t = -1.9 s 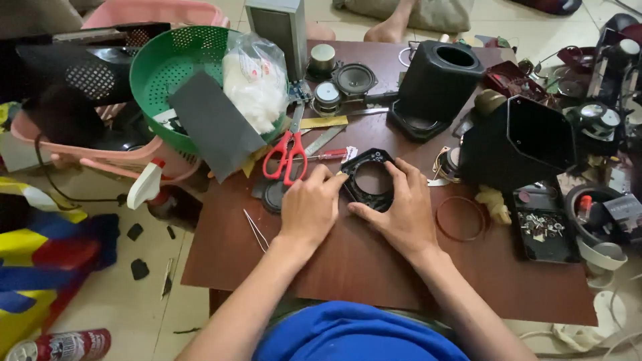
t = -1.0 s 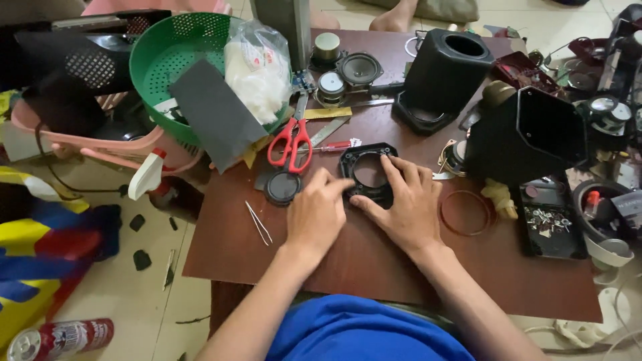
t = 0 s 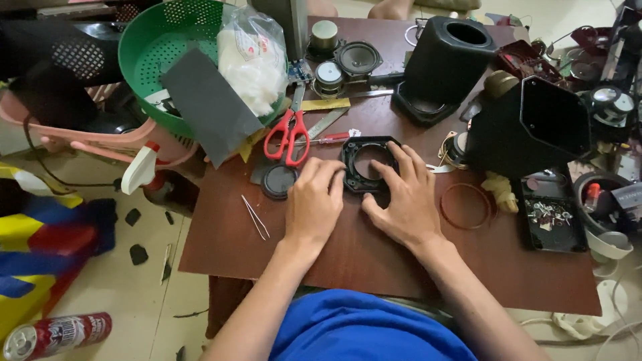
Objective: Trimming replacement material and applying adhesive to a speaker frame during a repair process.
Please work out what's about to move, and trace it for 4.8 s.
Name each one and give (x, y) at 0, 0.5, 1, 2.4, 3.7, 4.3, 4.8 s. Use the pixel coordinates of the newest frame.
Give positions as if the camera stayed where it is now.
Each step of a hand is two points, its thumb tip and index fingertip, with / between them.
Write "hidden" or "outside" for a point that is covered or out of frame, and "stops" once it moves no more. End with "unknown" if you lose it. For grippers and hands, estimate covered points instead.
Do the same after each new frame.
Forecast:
left hand: (340, 174)/(343, 170) (346, 180)/(349, 175) (342, 178)/(347, 175) (348, 185)/(356, 182) (342, 173)/(349, 171) (337, 171)/(346, 165) (341, 177)/(352, 172)
right hand: (368, 199)/(375, 164) (350, 198)/(385, 157) (357, 196)/(387, 149) (353, 197)/(390, 148) (362, 186)/(369, 169) (361, 192)/(367, 168) (361, 192)/(367, 167)

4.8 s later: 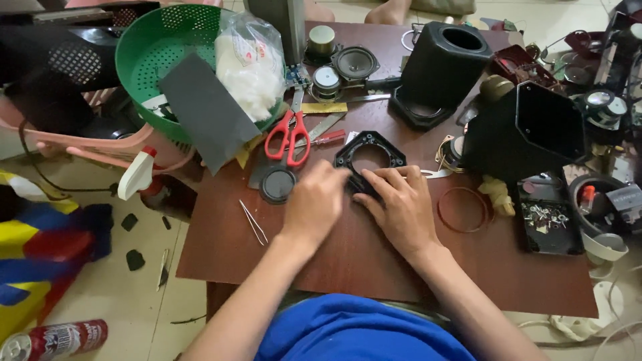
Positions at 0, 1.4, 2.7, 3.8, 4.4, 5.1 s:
small yellow sandpaper piece: hidden hidden (354, 165) (346, 168) (342, 155) (353, 189)
left hand: (337, 182)/(348, 176) (347, 180)/(349, 179) (353, 169)/(351, 165) (350, 171)/(345, 167) (343, 157)/(342, 157) (348, 185)/(347, 188)
right hand: (358, 197)/(363, 172) (353, 198)/(364, 177) (355, 197)/(367, 181) (351, 197)/(366, 178) (349, 203)/(362, 185) (360, 206)/(366, 164)

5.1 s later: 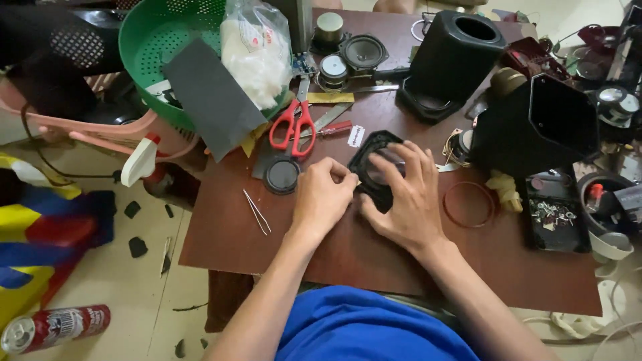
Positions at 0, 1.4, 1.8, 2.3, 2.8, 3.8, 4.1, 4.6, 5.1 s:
black plastic speaker frame: (381, 164) (378, 177) (378, 178) (374, 186) (370, 189) (380, 175) (380, 176) (378, 177) (377, 180)
small yellow sandpaper piece: (357, 182) hidden hidden hidden (352, 171) (355, 162) stops
left hand: (352, 177)/(350, 180) (353, 170)/(347, 169) (353, 172)/(348, 173) (352, 178)/(347, 181) (351, 171)/(347, 171) (348, 163)/(344, 166) (350, 163)/(344, 166) (349, 163)/(343, 165) (357, 163)/(348, 170)
right hand: (364, 200)/(371, 157) (360, 208)/(377, 152) (359, 209)/(374, 154) (369, 223)/(361, 162) (351, 218)/(365, 149) (359, 203)/(394, 146) (359, 203)/(392, 147) (361, 210)/(385, 149) (366, 218)/(383, 150)

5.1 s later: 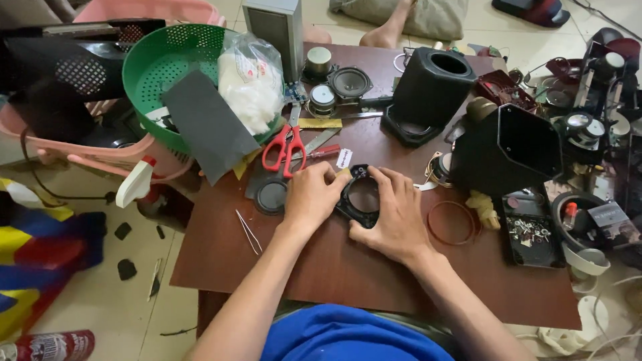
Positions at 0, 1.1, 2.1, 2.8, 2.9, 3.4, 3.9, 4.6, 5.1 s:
small yellow sandpaper piece: (345, 173) (342, 170) (340, 175) (340, 170) (340, 173) (339, 190) (338, 184) hidden hidden
left hand: (345, 178)/(338, 185) (343, 174)/(335, 182) (341, 180)/(337, 179) (344, 174)/(336, 180) (339, 184)/(335, 183) (338, 195)/(333, 194) (329, 190)/(334, 186) (349, 177)/(347, 180) (345, 176)/(343, 181)
right hand: (354, 230)/(370, 167) (354, 234)/(363, 172) (356, 233)/(362, 173) (356, 233)/(358, 175) (356, 233)/(358, 175) (373, 232)/(355, 193) (361, 214)/(363, 172) (349, 213)/(374, 205) (349, 216)/(375, 207)

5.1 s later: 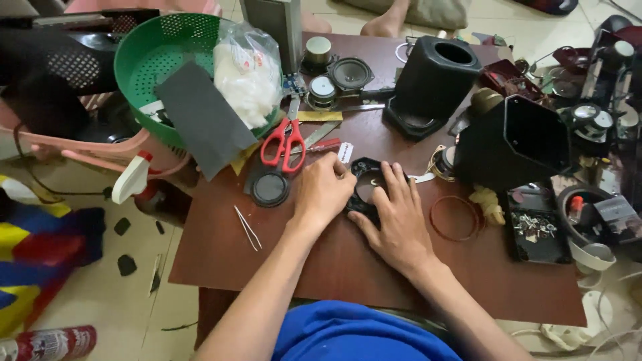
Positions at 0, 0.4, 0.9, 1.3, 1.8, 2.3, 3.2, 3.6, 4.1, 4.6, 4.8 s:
black plastic speaker frame: (370, 188) (369, 189) (370, 189) (369, 190) (368, 190) (364, 196) (365, 200) stops
small yellow sandpaper piece: hidden hidden hidden hidden hidden (337, 209) (342, 193) (349, 183) hidden hidden hidden
left hand: (346, 174)/(344, 180) (347, 170)/(345, 174) (341, 188)/(339, 194) (341, 188)/(339, 194) (342, 177)/(338, 175) (331, 205)/(330, 208) (342, 196)/(334, 202) (342, 179)/(342, 178) (349, 190)/(343, 190) (350, 188)/(345, 190) (353, 183)/(347, 185)
right hand: (351, 216)/(377, 206) (351, 219)/(378, 208) (351, 218)/(376, 206) (348, 219)/(376, 206) (349, 221)/(373, 207) (363, 231)/(370, 169) (352, 233)/(371, 165) (353, 232)/(373, 166) (355, 234)/(370, 166) (354, 236)/(367, 169) (353, 235)/(366, 170)

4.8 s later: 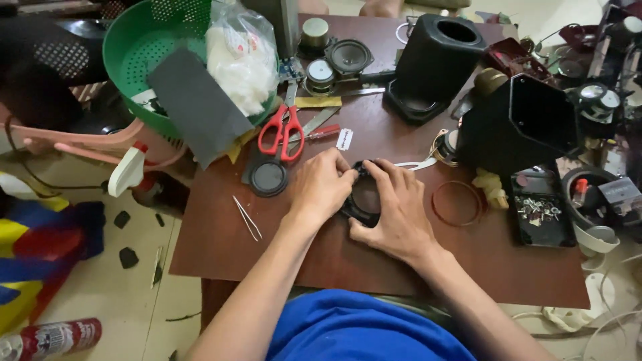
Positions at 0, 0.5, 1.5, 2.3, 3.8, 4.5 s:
left hand: (351, 174)/(346, 176) (347, 185)/(339, 186) (346, 184)/(339, 186) (352, 178)/(344, 179) (343, 194)/(341, 197) (340, 179)/(335, 183)
right hand: (353, 227)/(365, 160) (354, 226)/(365, 161) (354, 227)/(364, 161) (352, 228)/(364, 163) (355, 211)/(366, 154) (345, 216)/(363, 160)

